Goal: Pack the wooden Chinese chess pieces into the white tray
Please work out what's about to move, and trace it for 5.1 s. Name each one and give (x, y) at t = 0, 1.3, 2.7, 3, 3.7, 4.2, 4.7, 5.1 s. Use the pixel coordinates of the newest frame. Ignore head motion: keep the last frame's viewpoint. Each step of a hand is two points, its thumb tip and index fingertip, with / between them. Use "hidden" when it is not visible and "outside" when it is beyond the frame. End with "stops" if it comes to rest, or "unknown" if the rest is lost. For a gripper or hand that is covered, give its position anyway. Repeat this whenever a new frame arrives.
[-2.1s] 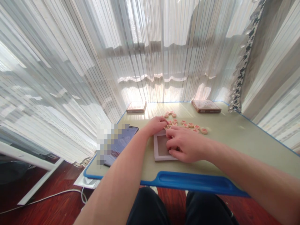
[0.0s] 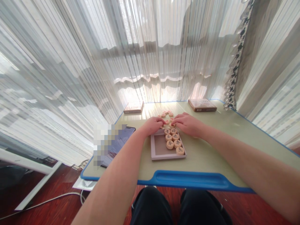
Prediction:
white tray: (167, 145) (166, 143) (162, 135) stops
wooden chess piece with black character: hidden hidden (156, 120) (163, 128) (166, 137) stops
left hand: (161, 125)/(165, 126) (163, 130)/(165, 128) (156, 125)/(158, 124) (160, 129)/(159, 132) (160, 141)/(162, 144) (161, 141)/(159, 144) stops
right hand: (176, 124)/(171, 127) (179, 127)/(178, 128) (169, 140)/(166, 139) (169, 139)/(165, 138) (167, 141)/(162, 143) (168, 142)/(164, 143) stops

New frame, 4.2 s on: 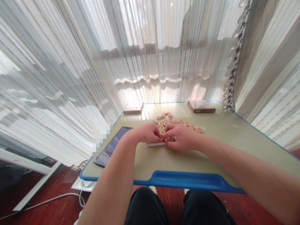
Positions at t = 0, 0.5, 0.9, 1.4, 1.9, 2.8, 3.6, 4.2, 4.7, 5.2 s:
left hand: (160, 141)/(158, 145) (159, 140)/(156, 143) (159, 140)/(157, 144) (159, 139)/(157, 144) (159, 139)/(157, 143) (148, 123)/(152, 122) (153, 115)/(155, 123) (156, 115)/(156, 121) (158, 121)/(157, 124) (159, 116)/(159, 123)
right hand: (167, 142)/(163, 144) (170, 142)/(164, 143) (169, 143)/(164, 144) (170, 135)/(168, 137) (170, 133)/(170, 137) (170, 126)/(165, 122) (172, 123)/(168, 120) (173, 122)/(169, 118) (172, 123)/(169, 120) (171, 124)/(169, 122)

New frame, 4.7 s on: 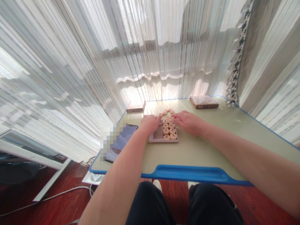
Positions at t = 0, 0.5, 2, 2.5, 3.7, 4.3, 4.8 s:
left hand: (160, 118)/(159, 121) (161, 113)/(161, 120) (164, 119)/(165, 118) (162, 121)/(163, 120) (161, 120)/(163, 121) (156, 117)/(160, 118) (159, 119)/(162, 122)
right hand: (173, 120)/(170, 117) (173, 120)/(170, 118) (172, 125)/(168, 122) (170, 138)/(166, 136) (170, 138)/(165, 137) (170, 131)/(165, 114) (181, 115)/(183, 119)

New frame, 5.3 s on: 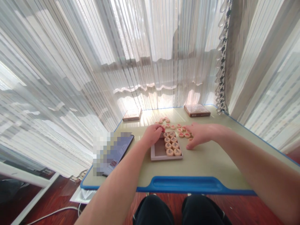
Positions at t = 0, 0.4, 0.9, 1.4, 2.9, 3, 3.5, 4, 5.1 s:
bunch of wooden chess pieces: (184, 132) (183, 132) (178, 125) (169, 122) (166, 122) stops
left hand: (161, 130)/(164, 133) (162, 129)/(166, 132) (157, 125)/(161, 126) (154, 118)/(156, 118) (156, 115)/(161, 123) (155, 115)/(160, 123) (156, 121)/(159, 119) (159, 118)/(162, 120) (154, 134)/(153, 136)
right hand: (186, 148)/(183, 128) (186, 143)/(176, 132) (178, 133)/(177, 122) (173, 127)/(171, 122) (177, 119)/(172, 118) (176, 119)/(171, 118) (172, 121)/(169, 118) (183, 120)/(181, 121) (174, 126)/(176, 126)

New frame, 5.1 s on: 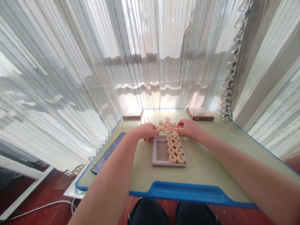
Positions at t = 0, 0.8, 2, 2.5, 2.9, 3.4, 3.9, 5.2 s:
white tray: (169, 151) (183, 157) stops
wooden chess piece with red character: hidden (173, 129) (170, 150) (169, 149) (168, 146) stops
left hand: (155, 136)/(154, 138) (164, 141)/(162, 144) (162, 138)/(161, 143) (162, 138)/(161, 143) (162, 138)/(161, 142) (162, 138)/(161, 143) (163, 123)/(161, 120) (161, 124)/(164, 123)
right hand: (176, 129)/(178, 128) (173, 129)/(173, 129) (172, 148)/(169, 149) (172, 148)/(167, 148) (170, 146)/(171, 147) (168, 145)/(170, 148) (174, 125)/(172, 124) (173, 127)/(171, 124)

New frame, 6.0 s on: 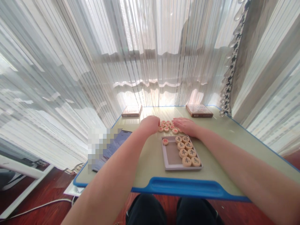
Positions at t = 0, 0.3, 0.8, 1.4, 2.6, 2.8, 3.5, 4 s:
wooden chess piece with red character: hidden hidden (162, 123) (165, 121) (168, 124) (168, 126) (165, 139) (165, 140)
left hand: (156, 128)/(158, 127) (157, 129)/(160, 126) (162, 127)/(164, 121) (168, 126)/(166, 120) (169, 124)/(169, 124) (170, 125)/(169, 125) (161, 134)/(160, 136) (161, 135)/(160, 137)
right hand: (173, 124)/(171, 123) (173, 124)/(171, 123) (172, 124)/(171, 121) (169, 126)/(167, 122) (169, 125)/(168, 124) (169, 126)/(169, 125) (166, 143)/(165, 142) (167, 144)/(164, 141)

